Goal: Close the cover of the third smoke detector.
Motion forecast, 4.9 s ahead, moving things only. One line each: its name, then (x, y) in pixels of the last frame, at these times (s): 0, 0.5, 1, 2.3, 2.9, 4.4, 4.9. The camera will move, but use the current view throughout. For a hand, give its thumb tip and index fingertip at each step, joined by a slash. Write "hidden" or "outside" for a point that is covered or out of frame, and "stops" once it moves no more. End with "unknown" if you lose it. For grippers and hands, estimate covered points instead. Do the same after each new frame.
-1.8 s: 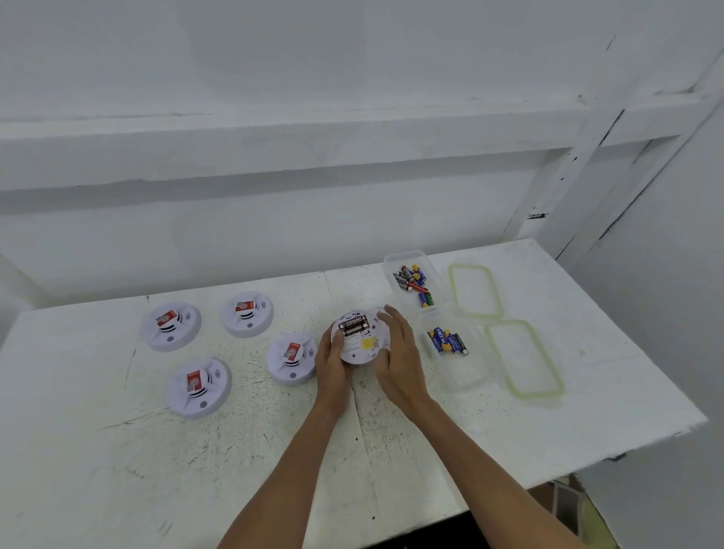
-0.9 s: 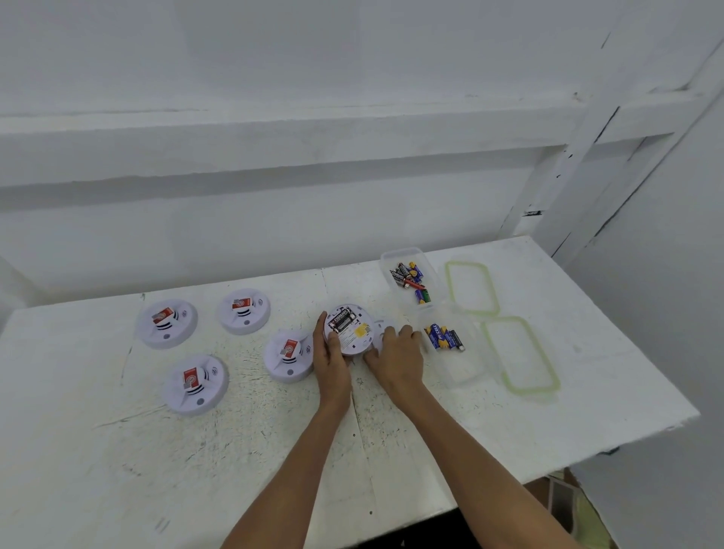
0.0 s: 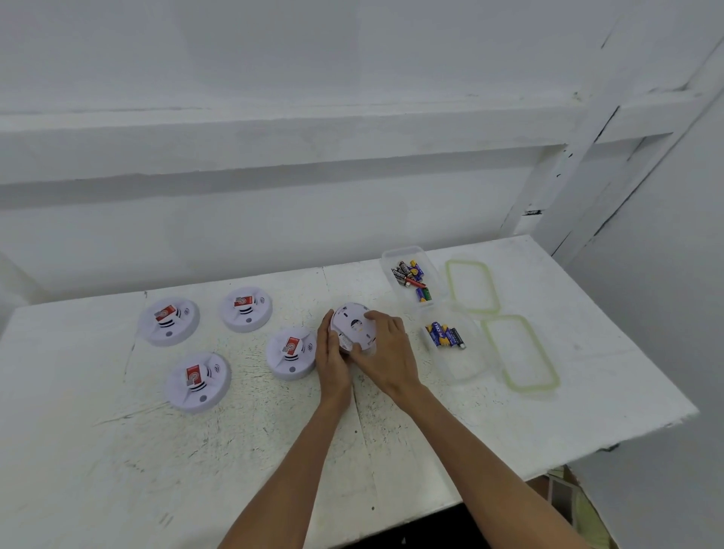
right hand: (353, 345)/(368, 316) (355, 346)/(371, 312) (357, 352)/(373, 322) (346, 329)/(368, 315) (343, 328)/(359, 306) (339, 328)/(371, 312) (335, 323)/(368, 309)

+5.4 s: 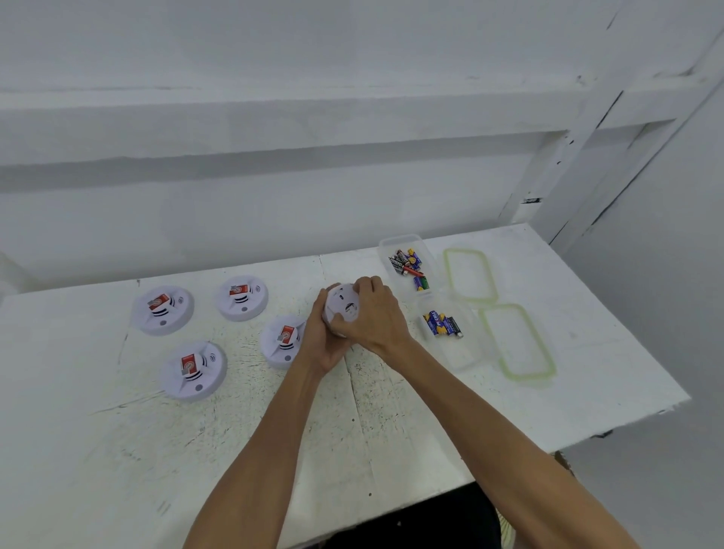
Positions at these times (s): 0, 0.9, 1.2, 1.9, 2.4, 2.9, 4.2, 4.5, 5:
white round smoke detector: (343, 309) (347, 309) (354, 304) (365, 312) (363, 316) (367, 320) stops
left hand: (326, 292)/(346, 287) (322, 297)/(335, 289) (340, 290)/(348, 290) (357, 331)/(347, 305) (363, 337)/(346, 313) (370, 338)/(354, 305) (364, 334)/(357, 306) (350, 322)/(352, 310) (349, 323)/(350, 310)
right hand: (332, 317)/(359, 296) (371, 319)/(361, 297) (354, 327)/(362, 298) (383, 312)/(375, 305) (381, 313)/(374, 308) (383, 316)/(376, 311) stops

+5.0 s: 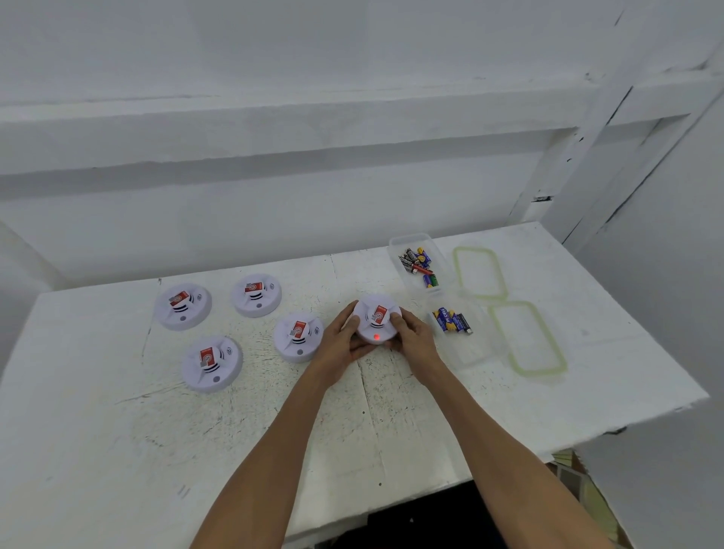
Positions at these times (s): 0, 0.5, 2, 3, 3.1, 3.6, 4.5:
white round smoke detector: (377, 319) (377, 318) (376, 319) (377, 320) (378, 319) (353, 292) (324, 276)
left hand: (359, 319)/(361, 306) (359, 318)/(361, 305) (359, 319)/(361, 305) (359, 320)/(362, 306) (359, 320)/(361, 306) (339, 293)/(349, 281) (304, 290)/(317, 276)
right hand: (393, 315)/(386, 307) (393, 315)/(386, 308) (393, 315)/(386, 306) (392, 316)/(385, 309) (393, 316)/(385, 308) (369, 283)/(372, 284) (340, 281)/(339, 273)

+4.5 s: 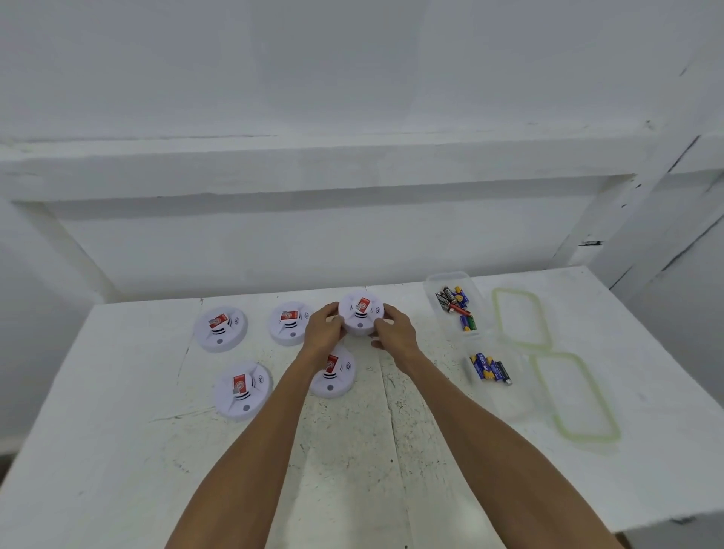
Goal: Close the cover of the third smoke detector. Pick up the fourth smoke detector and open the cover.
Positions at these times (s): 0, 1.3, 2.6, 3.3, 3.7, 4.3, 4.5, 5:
white round smoke detector: (242, 389) (242, 389) (324, 329) (392, 359) (389, 368) (387, 366) (389, 368) (393, 372)
white smoke detector cover plate: hidden hidden (324, 322) (393, 354) (393, 365) (409, 362) (427, 361) (430, 367)
left hand: (339, 323)/(353, 310) (251, 359)/(256, 343) (305, 320)/(318, 315) (374, 333)/(398, 342) (375, 342)/(400, 352) (384, 361)/(379, 354) (383, 361)/(378, 347) (386, 370)/(380, 348)
right hand: (375, 317)/(374, 307) (278, 361)/(271, 339) (347, 302)/(349, 312) (386, 370)/(407, 343) (383, 377)/(404, 354) (401, 364)/(421, 339) (431, 356)/(445, 342) (432, 378)/(438, 360)

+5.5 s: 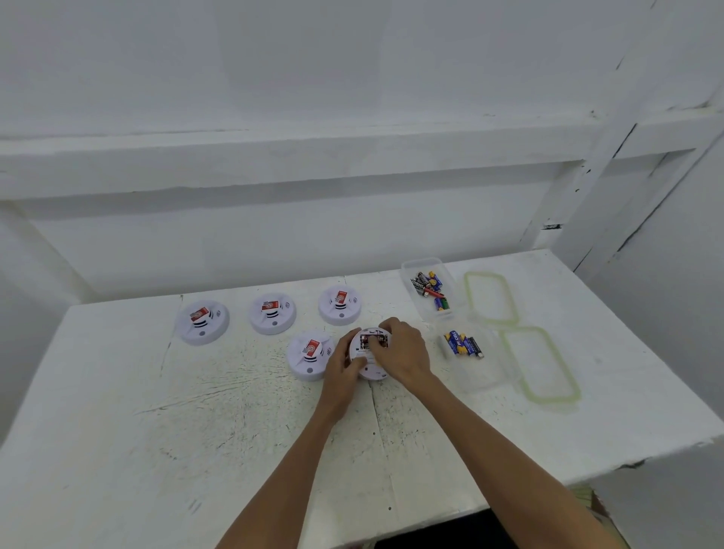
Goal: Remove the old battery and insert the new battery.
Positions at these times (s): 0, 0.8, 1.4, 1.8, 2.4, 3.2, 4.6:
black AA battery: (376, 338) (374, 335) (372, 332) (438, 317) hidden hidden hidden
black AA battery: (374, 344) (374, 344) (374, 344) (374, 344) (374, 344) (379, 340) (465, 331)
right hand: (372, 337)/(380, 329) (358, 330)/(370, 323) (372, 335)/(368, 326) (431, 310)/(429, 306) (450, 333)/(453, 330) (399, 334)/(394, 351) (466, 331)/(467, 331)

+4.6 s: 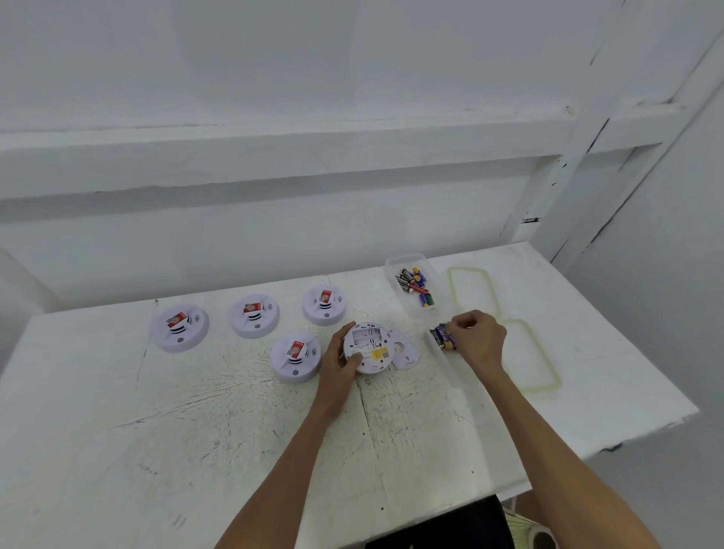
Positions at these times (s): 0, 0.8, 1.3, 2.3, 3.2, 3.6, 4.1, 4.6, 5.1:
black AA battery: (451, 327) (437, 337) stops
blue AA battery: (423, 300) (423, 300) hidden hidden (361, 336) stops
right hand: (452, 327)/(453, 326) (432, 294)/(429, 302) (423, 299)/(430, 290) (418, 279)/(417, 281) (369, 321)/(380, 330) (362, 366)/(373, 354) (391, 312)/(387, 308) (427, 292)/(423, 291) (424, 294)/(416, 274)

